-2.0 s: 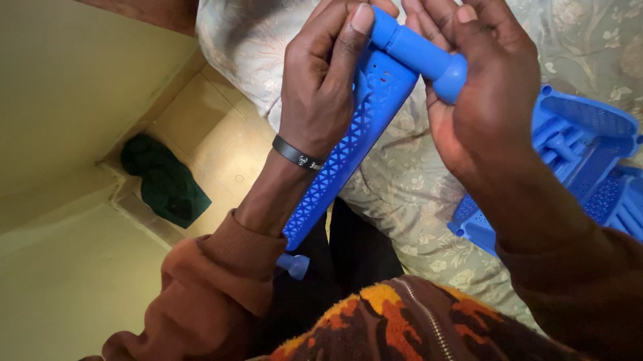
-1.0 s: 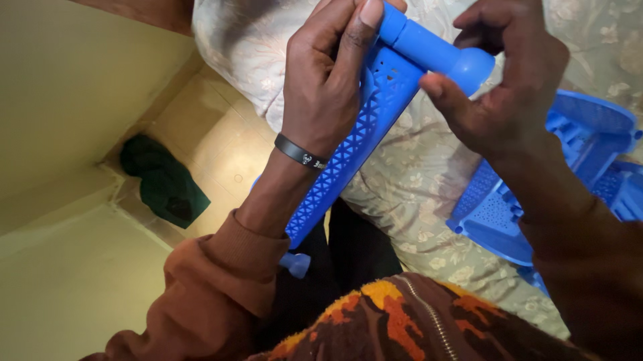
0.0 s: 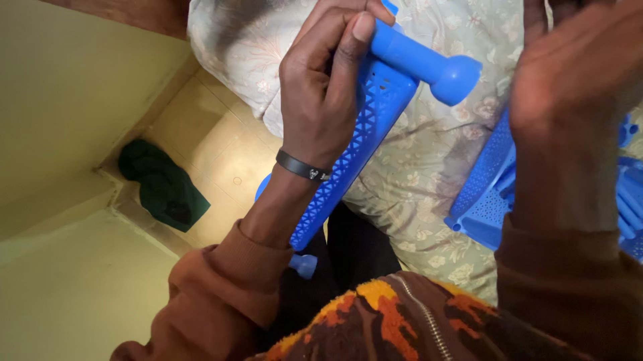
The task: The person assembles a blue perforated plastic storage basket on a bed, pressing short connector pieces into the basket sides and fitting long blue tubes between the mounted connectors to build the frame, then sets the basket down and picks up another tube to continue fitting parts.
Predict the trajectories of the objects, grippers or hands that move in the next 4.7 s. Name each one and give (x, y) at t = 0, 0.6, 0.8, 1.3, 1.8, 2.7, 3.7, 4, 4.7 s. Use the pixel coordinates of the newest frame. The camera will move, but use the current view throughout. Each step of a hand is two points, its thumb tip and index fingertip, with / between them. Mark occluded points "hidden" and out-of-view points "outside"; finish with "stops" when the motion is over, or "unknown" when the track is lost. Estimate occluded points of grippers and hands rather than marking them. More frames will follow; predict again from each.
blue perforated plastic basket: (350, 150) (330, 116) (384, 80) (451, 35) (418, 67) (400, 60) (399, 71) (381, 103) (341, 140)
short blue flared connector: (434, 68) (505, 118) (583, 146) (481, 149) (429, 197) (405, 173) (431, 190) (419, 216) (370, 258)
short blue flared connector: hidden hidden hidden hidden hidden hidden (539, 121) (467, 38) (392, 65)
left hand: (378, 18)/(392, 41) (470, 91)/(468, 90) (558, 167)/(565, 151) (439, 127)/(431, 131) (398, 31)/outside (409, 32)/outside (403, 47)/outside (377, 81)/(380, 38) (322, 36)/outside
right hand: outside (492, 27)/(444, 44) (514, 28)/(472, 28) (501, 72)/(501, 15) (422, 143)/(462, 65) (523, 126)/(525, 125) (520, 107)/(524, 119) (467, 37)/(482, 38) (395, 67)/(400, 50)

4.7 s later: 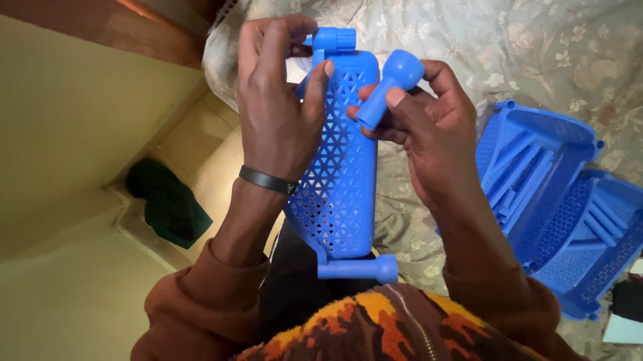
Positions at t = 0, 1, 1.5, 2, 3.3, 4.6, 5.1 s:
blue perforated plastic basket: (340, 155) (351, 170) (348, 171) (347, 165) (350, 174) (346, 176) (345, 176)
short blue flared connector: (364, 269) (381, 278) (376, 274) (366, 273) (371, 279) (361, 281) (362, 281)
short blue flared connector: (389, 88) (433, 51) (420, 61) (419, 56) (399, 64) (393, 65) (390, 64)
left hand: (325, 61)/(311, 27) (343, 85)/(330, 40) (342, 85)/(331, 38) (337, 82)/(324, 38) (332, 90)/(316, 55) (326, 93)/(314, 56) (326, 88)/(315, 59)
right hand: (391, 90)/(396, 74) (454, 59)/(452, 43) (428, 73)/(460, 29) (422, 82)/(472, 45) (404, 93)/(465, 36) (389, 85)/(416, 41) (385, 82)/(405, 55)

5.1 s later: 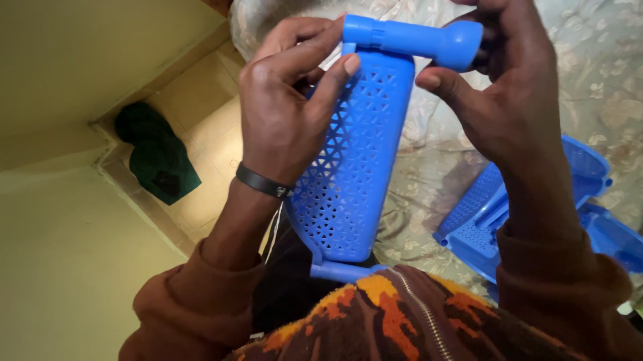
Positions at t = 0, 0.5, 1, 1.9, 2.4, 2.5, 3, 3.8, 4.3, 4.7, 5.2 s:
blue perforated plastic basket: (354, 158) (358, 159) (354, 159) (353, 160) (357, 163) (362, 163) (364, 162) (371, 169) (374, 176) (350, 167) (345, 167)
short blue flared connector: (352, 272) (347, 273) (345, 276) (342, 276) (339, 277) (341, 276) (340, 276) (342, 276) (336, 279) (332, 278) (325, 278)
short blue flared connector: (432, 42) (437, 47) (432, 47) (423, 44) (433, 56) (437, 57) (441, 56) (453, 66) (450, 84) (423, 61) (424, 69)
left hand: (353, 57)/(348, 19) (358, 66)/(355, 19) (359, 65)/(353, 25) (352, 61)/(349, 22) (366, 68)/(362, 26) (367, 70)/(365, 31) (376, 66)/(372, 33) (387, 71)/(382, 43) (373, 76)/(371, 40) (355, 72)/(356, 43) (359, 77)/(360, 45)
right hand: (425, 62)/(449, 36) (438, 53)/(456, 43) (456, 33)/(450, 59) (458, 34)/(451, 67) (453, 37)/(449, 78) (459, 29)/(453, 76) (477, 37)/(456, 90) (551, 9)/outside (606, 36)/outside (416, 78)/(457, 53) (427, 56)/(429, 93)

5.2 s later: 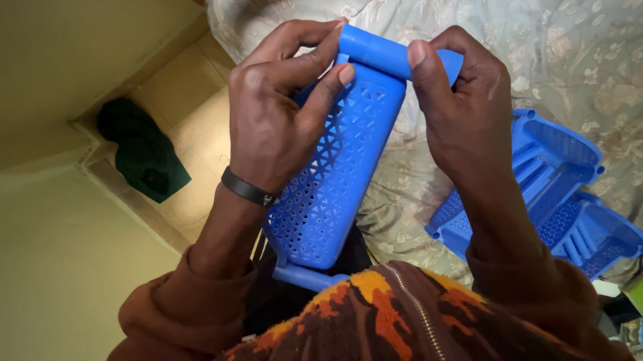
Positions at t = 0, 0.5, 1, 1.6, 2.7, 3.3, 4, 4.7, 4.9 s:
blue perforated plastic basket: (334, 165) (339, 170) (351, 168) (354, 169) (357, 179) (414, 34) (388, 53) (370, 74) (374, 83)
short blue flared connector: (315, 281) (314, 282) (325, 282) (326, 281) (323, 286) (372, 114) hidden hidden hidden
short blue flared connector: (412, 62) (421, 72) (432, 64) (433, 63) (423, 81) (465, 98) (401, 166) (395, 208) (389, 220)
left hand: (346, 71)/(345, 36) (354, 79)/(353, 48) (355, 76)/(355, 41) (371, 70)/(373, 36) (365, 92)/(359, 50) (366, 72)/(370, 28) (380, 109)/(382, 93) (362, 74)/(362, 54) (369, 80)/(367, 58)
right hand: (415, 48)/(418, 86) (426, 46)/(419, 101) (594, 37)/(538, 17) outside (463, 36)/(439, 97) (461, 83)/(469, 94) (403, 87)/(447, 51) (373, 128)/(416, 88) (374, 133)/(415, 100)

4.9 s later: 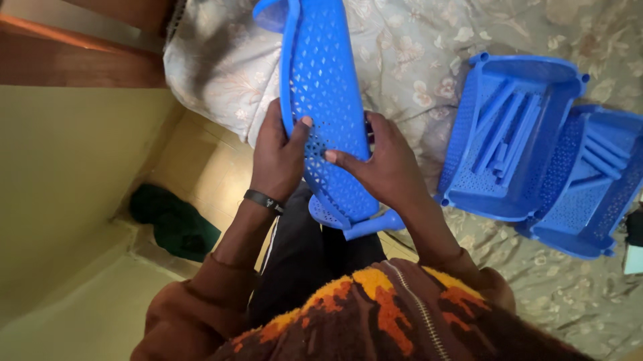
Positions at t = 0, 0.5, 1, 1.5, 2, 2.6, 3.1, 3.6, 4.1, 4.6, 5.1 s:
blue perforated plastic basket: (327, 105) (290, 97) (290, 97) (290, 97) (290, 97) (290, 97) (290, 97) (290, 97) (312, 130) (297, 168) (300, 171)
short blue flared connector: (380, 225) (346, 210) (346, 210) (346, 210) (346, 210) (346, 210) (346, 210) (346, 210) (350, 243) (311, 276) (305, 275)
short blue flared connector: (499, 160) (499, 160) (499, 160) (499, 160) (502, 165) (491, 122) (366, 110) (327, 74) (323, 39) (328, 38) (327, 51)
left hand: (305, 115)/(298, 97) (370, 133)/(362, 89) (529, 228)/(524, 192) (532, 215)/(535, 192) (519, 201)/(517, 175) (478, 150)/(452, 101) (347, 121)/(333, 78) (279, 116)/(242, 71) (258, 114)/(230, 52) (247, 160)/(226, 104) (270, 134)/(253, 58)
right hand: (327, 157)/(355, 115) (391, 152)/(396, 134) (506, 178)/(502, 175) (474, 189)/(480, 178) (477, 184)/(502, 166) (465, 135)/(513, 111) (381, 124)/(395, 97) (355, 81)/(364, 53) (348, 49)/(362, 30) (351, 45)/(353, 29) (351, 58)/(351, 44)

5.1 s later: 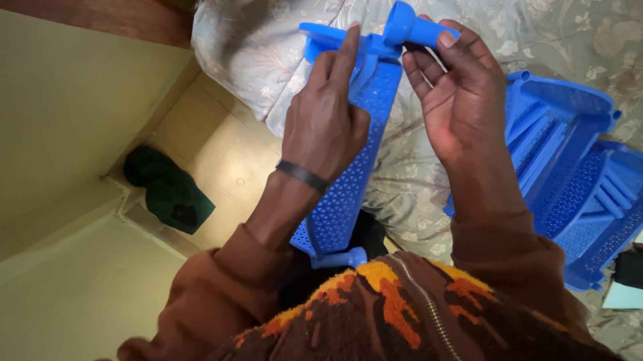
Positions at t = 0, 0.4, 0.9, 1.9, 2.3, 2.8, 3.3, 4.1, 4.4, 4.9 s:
blue perforated plastic basket: (347, 155) (344, 136) (329, 144) (329, 145) (330, 143) (328, 143) (323, 145) stops
short blue flared connector: (344, 259) (354, 249) (345, 253) (341, 256) (338, 254) (333, 256) (328, 257) (324, 258) (322, 258) (319, 259)
short blue flared connector: (420, 30) (466, 48) (423, 61) (385, 40) (387, 33) (384, 38) (382, 36) (379, 41) stops
left hand: (346, 110)/(348, 28) (341, 74)/outside (330, 65)/(325, 17) (328, 72)/(333, 19) (328, 69)/(332, 17) (324, 72)/(326, 22) (325, 70)/(327, 20) (326, 73)/(329, 24) (326, 75)/(330, 26) (321, 72)/(323, 24)
right hand: (449, 38)/(447, 25) (489, 24)/(480, 7) (411, 70)/(411, 40) (384, 58)/(384, 31) (380, 49)/(382, 25) (382, 55)/(379, 29) (376, 55)/(386, 20) (407, 30)/(397, 36) (402, 34)/(393, 45) (420, 22)/(406, 51)

